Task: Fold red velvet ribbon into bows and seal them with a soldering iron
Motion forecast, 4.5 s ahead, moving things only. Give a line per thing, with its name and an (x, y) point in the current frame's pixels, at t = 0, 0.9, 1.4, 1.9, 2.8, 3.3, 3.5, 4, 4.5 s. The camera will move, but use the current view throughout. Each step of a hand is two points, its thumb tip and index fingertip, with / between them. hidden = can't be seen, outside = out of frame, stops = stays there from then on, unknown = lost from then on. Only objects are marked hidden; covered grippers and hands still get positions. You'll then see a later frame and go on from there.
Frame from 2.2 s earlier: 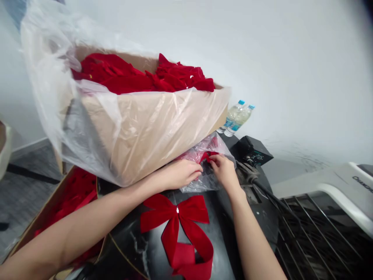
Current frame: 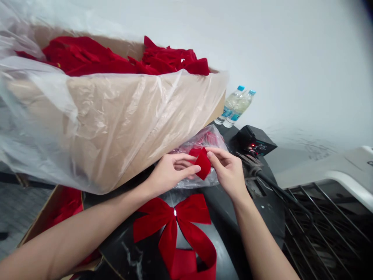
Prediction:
short red velvet strip: (202, 163) (205, 170) (203, 169) (204, 169) (208, 167) (204, 169) (204, 168) (205, 168) (205, 171)
left hand: (201, 167)/(198, 160) (201, 177)/(203, 170) (202, 176)/(201, 164) (202, 169)/(199, 168) (206, 179)/(204, 160) (203, 172)/(202, 158) (202, 177)/(202, 161) (205, 170)/(204, 161) (204, 175)/(204, 167)
right hand: (207, 153)/(203, 151) (210, 177)/(212, 172) (207, 176)/(209, 164) (210, 170)/(206, 168) (212, 169)/(211, 170) (206, 176)/(207, 164) (207, 176)/(207, 163) (215, 176)/(209, 171) (209, 172)/(208, 166)

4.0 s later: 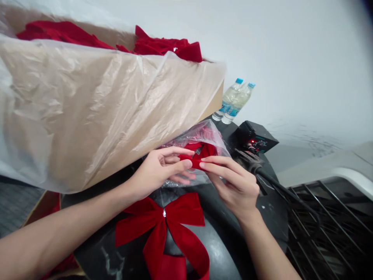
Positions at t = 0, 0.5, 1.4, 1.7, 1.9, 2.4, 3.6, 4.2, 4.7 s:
red velvet bow: (164, 215) (164, 215) (164, 215) (164, 215) (164, 215) (164, 215) (170, 226) (227, 228) (230, 203)
short red velvet strip: (195, 163) (196, 166) (194, 169) (195, 169) (196, 169) (193, 171) (185, 253) (263, 245) (277, 205)
left hand: (195, 164)/(195, 155) (194, 170)/(194, 161) (195, 174)/(193, 167) (195, 173)/(193, 167) (194, 172)/(193, 166) (193, 177)/(192, 169) (164, 241)/(170, 218) (240, 231)/(231, 224) (234, 197)/(229, 197)
right hand: (208, 172)/(199, 165) (200, 167)/(199, 160) (197, 172)/(195, 167) (198, 172)/(195, 166) (199, 172)/(197, 168) (193, 176)/(191, 171) (196, 263)/(191, 267) (281, 260)/(269, 258) (291, 227)/(282, 222)

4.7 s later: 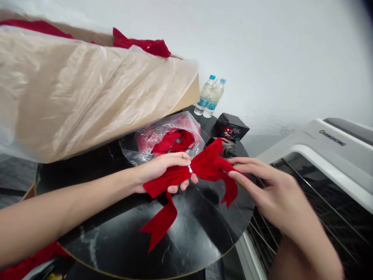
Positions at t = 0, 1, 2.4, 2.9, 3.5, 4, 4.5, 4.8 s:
red velvet bow: (190, 170) (182, 177) (191, 172) (193, 173) (194, 177) (196, 180) stops
short red velvet strip: (224, 165) (189, 172) (191, 172) (192, 172) (190, 174) (192, 175) (192, 177) (196, 180)
left hand: (192, 163)/(189, 164) (196, 180)/(185, 176) (194, 174)/(192, 169) (195, 174)/(190, 169) (197, 183)/(192, 177) (197, 183)/(194, 177) (194, 179)/(192, 174) (193, 183)/(192, 175)
right hand: (232, 179)/(229, 178) (188, 180)/(186, 189) (194, 182)/(193, 180) (195, 181)/(191, 182) (196, 183)/(193, 183) (198, 187)/(196, 187) (196, 185)/(194, 184) (198, 186)/(197, 190)

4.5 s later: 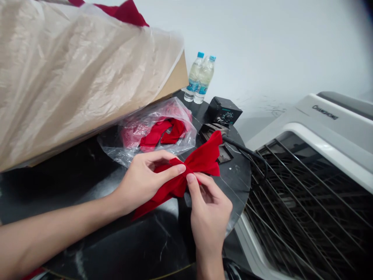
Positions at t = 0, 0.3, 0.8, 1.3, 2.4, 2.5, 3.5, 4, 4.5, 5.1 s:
red velvet bow: (186, 171) (188, 172) (188, 175) (187, 182) (189, 185) (190, 184) (189, 215) (190, 202) (181, 173) (183, 177)
short red velvet strip: (184, 169) (188, 172) (188, 176) (188, 184) (190, 185) (191, 185) hidden hidden (186, 173) (187, 178)
left hand: (185, 171)/(183, 166) (185, 176)/(183, 167) (185, 177)/(183, 168) (185, 179)/(178, 169) (188, 191)/(186, 185) (188, 196)/(188, 184) (192, 210)/(189, 212) (192, 211)/(198, 195) (184, 177)/(180, 169) (184, 184)/(176, 172)
right hand: (188, 177)/(187, 177) (191, 179)/(189, 183) (192, 180)/(193, 188) (193, 185)/(198, 194) (195, 190)/(197, 194) (195, 188)/(198, 193) unknown

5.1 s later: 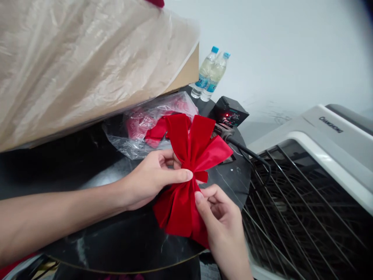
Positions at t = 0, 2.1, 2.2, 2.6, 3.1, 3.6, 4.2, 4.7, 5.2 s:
red velvet bow: (193, 174) (192, 181) (192, 181) (186, 184) (183, 183) (185, 193) (191, 177) (193, 183) (191, 176)
short red velvet strip: (198, 176) (193, 183) (193, 183) (188, 183) (185, 182) (187, 191) (191, 177) (192, 181) (192, 176)
left hand: (195, 182)/(187, 169) (201, 179)/(185, 166) (199, 178)/(184, 166) (193, 190)/(181, 167) (186, 192)/(181, 167) (194, 203)/(189, 175) (196, 180)/(185, 163) (197, 192)/(194, 170) (194, 181)/(189, 176)

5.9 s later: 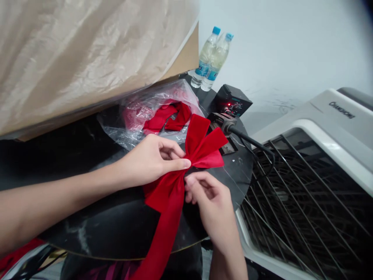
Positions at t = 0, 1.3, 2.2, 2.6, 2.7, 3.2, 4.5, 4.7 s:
red velvet bow: (188, 165) (195, 173) (196, 172) (197, 167) (195, 165) (195, 160) (189, 160) (188, 162)
short red velvet strip: (189, 166) (195, 173) (195, 172) (196, 167) (195, 165) (194, 160) (189, 160) (188, 162)
soldering iron: (235, 131) (235, 131) (235, 131) (235, 131) (235, 131) (240, 134) (269, 142) (275, 151)
left hand: (192, 170)/(185, 164) (194, 172)/(196, 175) (192, 173)/(198, 170) (194, 168)/(196, 165) (194, 167)/(196, 163) (193, 161)/(194, 157) (186, 163)/(188, 158) (185, 165)/(188, 160)
right hand: (188, 174)/(185, 179) (198, 170)/(196, 178) (199, 170)/(197, 174) (229, 166)/(223, 183) (237, 161)/(236, 174) (238, 137)/(254, 134) (291, 149)/(284, 146) (304, 151)/(289, 151)

